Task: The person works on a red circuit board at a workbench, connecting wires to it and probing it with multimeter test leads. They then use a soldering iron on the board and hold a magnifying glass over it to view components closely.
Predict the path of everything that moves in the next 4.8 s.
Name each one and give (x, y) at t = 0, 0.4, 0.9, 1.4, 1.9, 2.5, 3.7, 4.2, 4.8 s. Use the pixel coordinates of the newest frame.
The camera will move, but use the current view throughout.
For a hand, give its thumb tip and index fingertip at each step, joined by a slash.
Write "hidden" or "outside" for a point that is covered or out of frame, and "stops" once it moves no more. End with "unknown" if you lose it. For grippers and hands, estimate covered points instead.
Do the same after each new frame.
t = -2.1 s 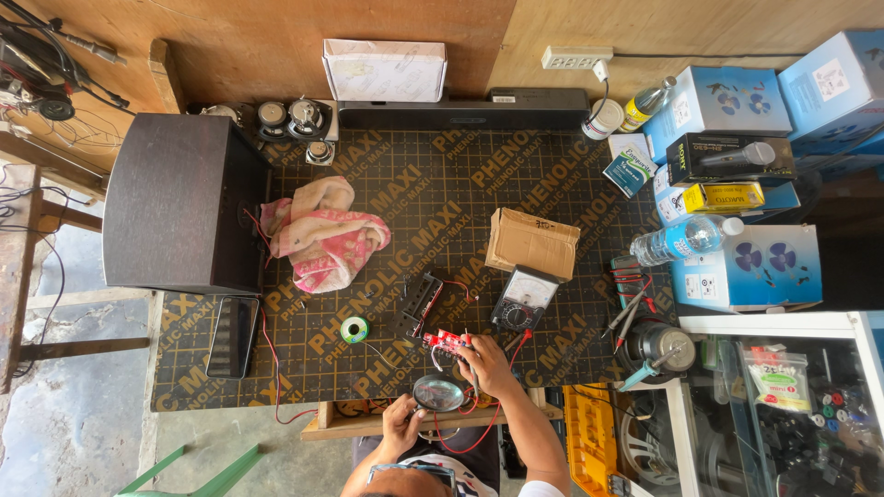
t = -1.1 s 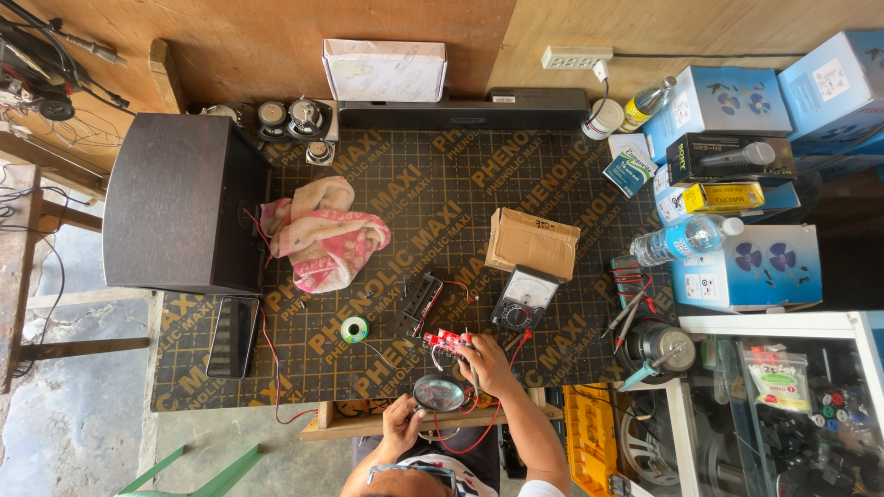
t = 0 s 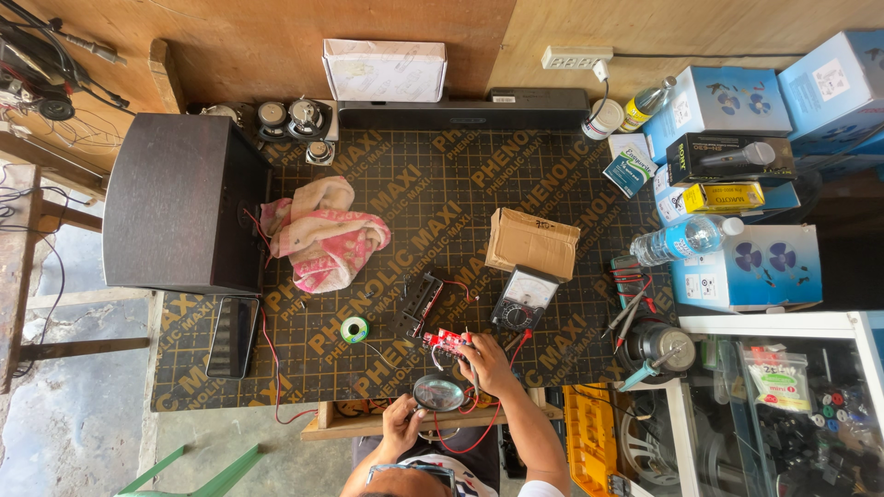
magnifying glass: (439, 393) (439, 394) (439, 394) (439, 394) (440, 391) (445, 382) (421, 371) (383, 367) (382, 366)
left hand: (424, 407)/(424, 399) (424, 407)/(424, 400) (424, 407)/(424, 400) (424, 407)/(424, 399) (426, 407)/(425, 399) (430, 400)/(428, 391) (402, 395)/(399, 385) (362, 387)/(356, 379) outside/(441, 496)

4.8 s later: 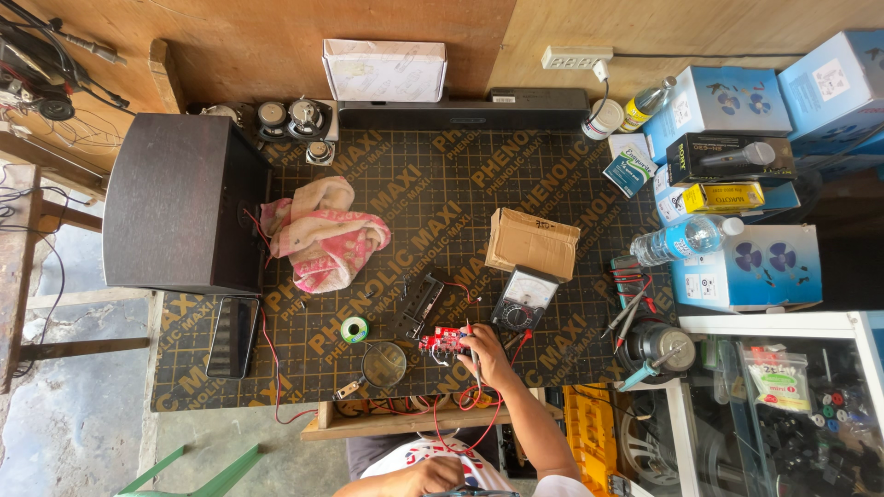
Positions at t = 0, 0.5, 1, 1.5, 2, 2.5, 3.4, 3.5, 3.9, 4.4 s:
left hand: outside/(442, 495) outside (451, 479)/(453, 469) (432, 356)/(441, 324) stops

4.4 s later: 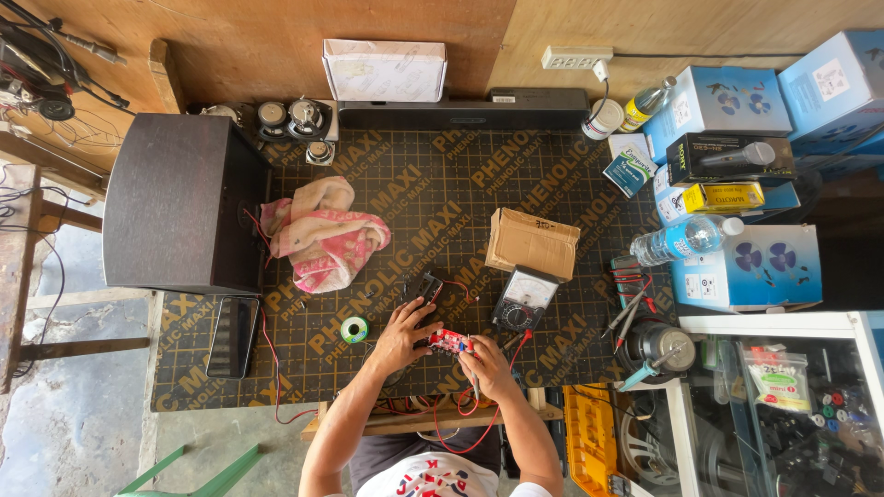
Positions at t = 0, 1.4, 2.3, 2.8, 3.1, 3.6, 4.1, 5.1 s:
grey test probe with red lead: (474, 378) (500, 373) (498, 381) stops
right hand: (461, 361)/(462, 354) (502, 373)/(495, 360) (585, 416)/(590, 409) (662, 457)/(671, 452) (670, 455)/(678, 449) (631, 403)/(627, 377) (634, 385)/(643, 385) (620, 382)/(628, 378)

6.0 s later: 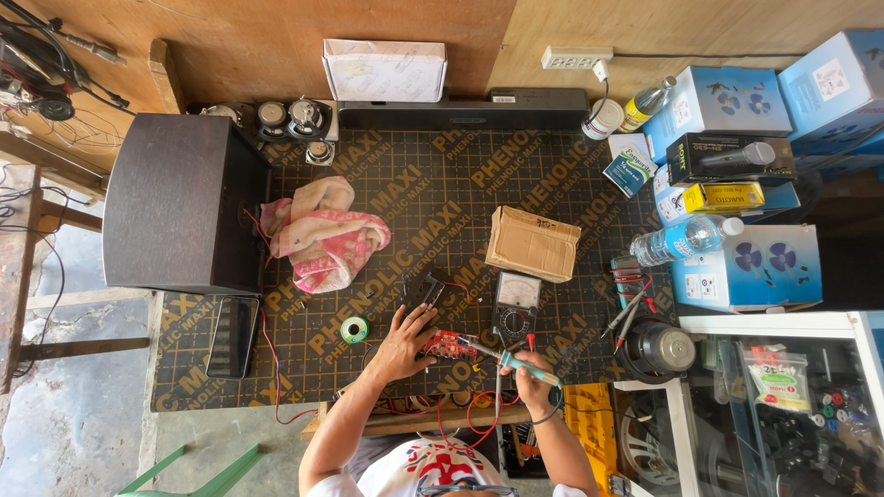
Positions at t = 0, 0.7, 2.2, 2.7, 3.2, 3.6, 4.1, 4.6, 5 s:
soldering iron with light blue handle: (510, 360) (501, 362) (495, 383) (491, 385) (488, 384) (487, 382) (489, 381) (536, 400) (601, 409)
right hand: (518, 366)/(514, 352) (498, 363)/(502, 356) (493, 387)/(499, 377) (488, 387)/(493, 380) (487, 388)/(491, 384) (485, 385)/(488, 383) (487, 384)/(491, 381) (535, 406)/(543, 398) (586, 415)/(591, 403)

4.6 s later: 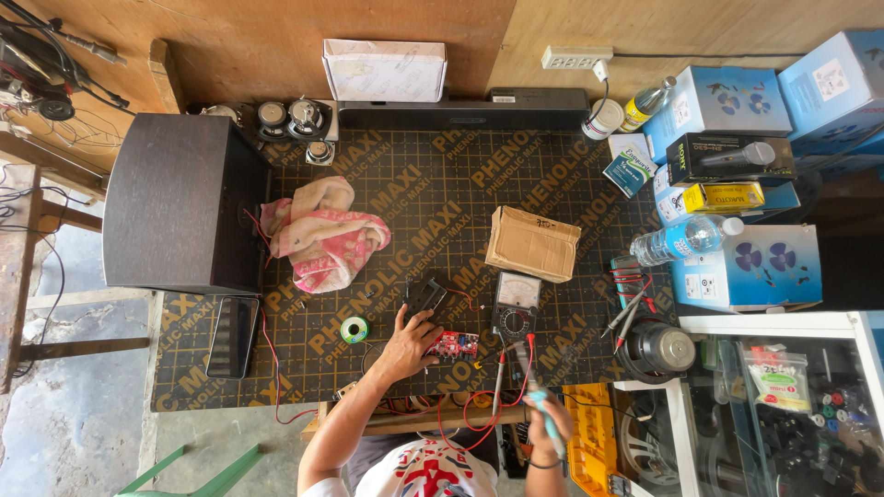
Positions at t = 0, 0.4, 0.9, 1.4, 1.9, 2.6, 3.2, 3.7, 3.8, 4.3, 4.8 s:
red circuit board: (453, 344) (454, 344) (454, 345) (454, 346) (455, 346) (456, 346) (456, 346) (446, 359) (446, 360) (437, 364) (428, 351)
soldering iron with light blue handle: (537, 400) (602, 410) (502, 390) (492, 381) (490, 378) (495, 379) (496, 378) (506, 374) (508, 375) (501, 374) (485, 363)
left hand: (436, 364)/(441, 328) (435, 364)/(442, 329) (435, 364)/(442, 331) (434, 365)/(442, 332) (435, 365)/(443, 333) (434, 364)/(443, 333) (435, 364)/(442, 331) (424, 361)/(441, 342) (421, 354)/(439, 345) (428, 350)/(436, 339) (433, 382)/(419, 348)
right hand: (536, 407)/(544, 398) (587, 415)/(592, 404) (498, 401)/(507, 389) (489, 383)/(495, 383) (488, 379)/(494, 380) (492, 380)/(499, 380) (493, 378)/(500, 380) (507, 378)/(510, 371) (510, 379)/(511, 371) (505, 380)/(503, 371) (489, 367)/(487, 361)

